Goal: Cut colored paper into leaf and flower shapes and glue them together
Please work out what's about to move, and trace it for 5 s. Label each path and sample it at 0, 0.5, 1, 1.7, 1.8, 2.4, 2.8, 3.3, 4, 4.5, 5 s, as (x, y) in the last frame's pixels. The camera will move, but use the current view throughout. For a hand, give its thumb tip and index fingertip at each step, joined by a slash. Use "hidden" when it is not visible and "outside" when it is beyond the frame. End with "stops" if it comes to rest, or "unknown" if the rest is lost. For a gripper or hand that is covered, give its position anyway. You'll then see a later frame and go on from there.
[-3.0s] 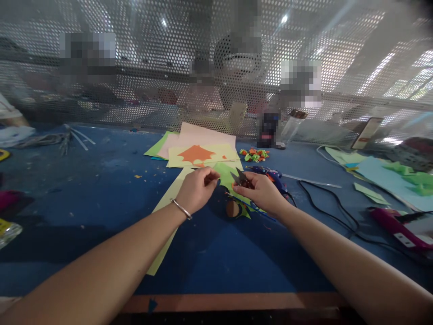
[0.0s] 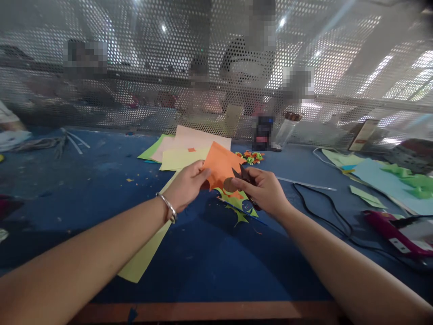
small dark thread snips: (244, 176) (234, 181) (234, 183) (234, 190) (234, 189) (234, 190) (233, 189) (235, 187) (229, 187) stops
orange paper sheet: (222, 166) (216, 175) (211, 177) (212, 177) (211, 176) (211, 177) (209, 176) (201, 173) (203, 165) stops
brown cardboard disc: (229, 184) (220, 191) (217, 194) (217, 193) (218, 193) (216, 193) (217, 191) (209, 187) (210, 183) stops
left hand: (215, 168)/(216, 172) (214, 183)/(216, 179) (217, 189)/(219, 179) (215, 188)/(219, 182) (217, 190)/(221, 182) (213, 185)/(216, 185) (216, 187)/(217, 180) (209, 185)/(211, 178) (212, 181)/(213, 177) (213, 184)/(212, 180) (214, 183)/(215, 174)
right hand: (232, 179)/(248, 188) (223, 186)/(239, 194) (223, 190)/(233, 192) (220, 199)/(223, 188) (220, 199)/(224, 188) (219, 201)/(222, 187) (218, 200)/(222, 187) (222, 190)/(231, 196) (227, 182)/(231, 198) (226, 179)/(228, 199) (226, 180)/(228, 198)

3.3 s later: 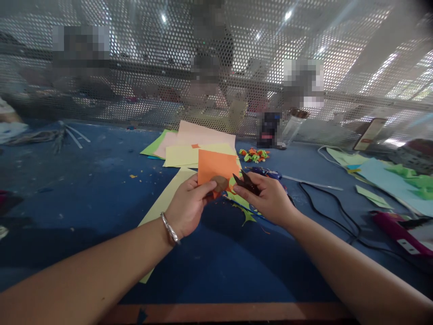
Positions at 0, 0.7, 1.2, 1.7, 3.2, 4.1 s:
orange paper sheet: (217, 170) (222, 160) (226, 162) (226, 160) (225, 160) (233, 162)
left hand: (220, 182)/(221, 174) (224, 178)/(225, 174) (225, 181)/(224, 177) (226, 181)/(227, 171) (224, 179)/(222, 169) (233, 184)/(230, 173)
right hand: (233, 188)/(241, 194) (239, 179)/(242, 196) (239, 177)/(239, 197) (238, 177)/(239, 196) (233, 182)/(240, 198) (232, 185)/(232, 185)

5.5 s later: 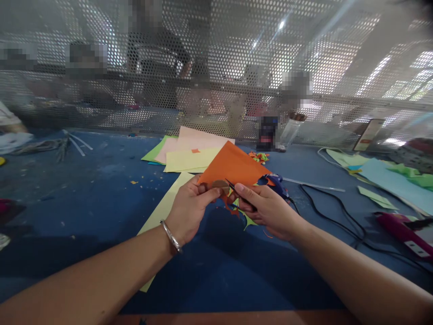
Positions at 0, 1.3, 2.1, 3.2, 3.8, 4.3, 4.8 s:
orange paper sheet: (231, 168) (237, 178) (238, 179) (240, 184) (241, 185) (239, 189) (237, 189)
brown cardboard disc: (221, 187) (221, 191) (223, 192) (224, 194) (224, 196) (224, 198) (223, 200)
left hand: (227, 190)/(223, 180) (227, 192)/(218, 172) (228, 194)/(219, 172) (230, 197)/(221, 177) (232, 197)/(224, 177) (231, 201)/(226, 176) (233, 202)/(226, 172)
right hand: (234, 183)/(233, 204) (234, 189)/(236, 209) (234, 192)/(238, 209) (236, 194)/(245, 211) (237, 195)/(243, 210) (237, 198)/(245, 210) (235, 200)/(245, 211)

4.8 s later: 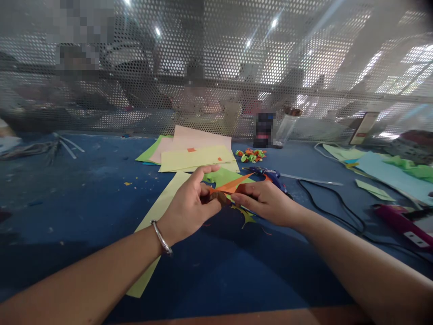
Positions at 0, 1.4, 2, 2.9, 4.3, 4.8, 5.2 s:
small dark thread snips: hidden (252, 175) (235, 180) hidden hidden hidden hidden
orange paper sheet: (232, 186) (227, 191) (225, 187) (225, 185) (221, 186) (222, 186) (223, 189)
brown cardboard disc: (219, 198) (230, 187) (218, 189) (214, 185) (220, 192) stops
left hand: (228, 199)/(220, 169) (243, 226)/(242, 207) (223, 184)/(220, 184) (220, 182)/(216, 182) (228, 191)/(225, 191) stops
right hand: (231, 197)/(242, 208) (235, 185)/(241, 188) (236, 180)/(233, 197) (231, 185)/(234, 207) (231, 187)/(237, 209) (231, 188)/(242, 209) (231, 189)/(242, 209)

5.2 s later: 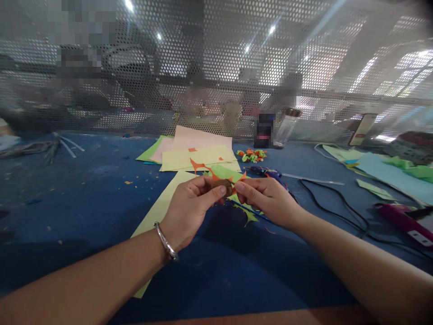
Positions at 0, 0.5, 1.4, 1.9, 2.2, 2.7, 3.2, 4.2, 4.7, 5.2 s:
orange paper sheet: (227, 184) (231, 183) (237, 199) (236, 199) (236, 199) (237, 199) (238, 199) (239, 201) (242, 200) (244, 200)
left hand: (231, 189)/(229, 186) (231, 189)/(229, 186) (231, 186)/(231, 187) (232, 188)/(234, 187) (232, 189)/(234, 188) (233, 189)/(234, 187) (234, 190)/(235, 188) (234, 193)/(235, 197) (234, 194)/(233, 199) (234, 197)/(234, 203)
right hand: (235, 184)/(246, 205) (238, 179)/(241, 200) (234, 184)/(238, 199) (235, 187)/(246, 204) (235, 189)/(242, 205) (236, 188)/(248, 204) (237, 188)/(248, 205) (239, 191)/(242, 203) (238, 194)/(251, 204) (236, 194)/(248, 205)

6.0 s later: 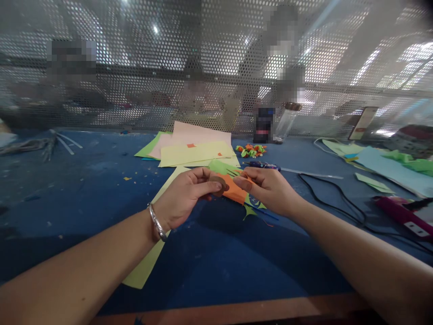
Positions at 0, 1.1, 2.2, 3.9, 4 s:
small dark thread snips: (241, 175) (239, 200) (245, 188) (252, 176) (251, 176)
brown cardboard disc: (217, 185) (214, 187) (208, 209) stops
orange paper circle: hidden (215, 196) (215, 222) stops
long pale yellow paper strip: (152, 217) (152, 217) (148, 221) (133, 221) (132, 219)
second brown cardboard disc: hidden hidden (174, 193) (169, 204) (169, 202)
left hand: (226, 184)/(220, 184) (218, 182)/(212, 195) (178, 178)/(186, 173) (172, 213)/(172, 201) (172, 211)/(172, 199)
right hand: (234, 178)/(254, 190) (242, 203)/(248, 199) (242, 192)/(249, 190) (247, 179)/(252, 183) (247, 180)/(252, 183)

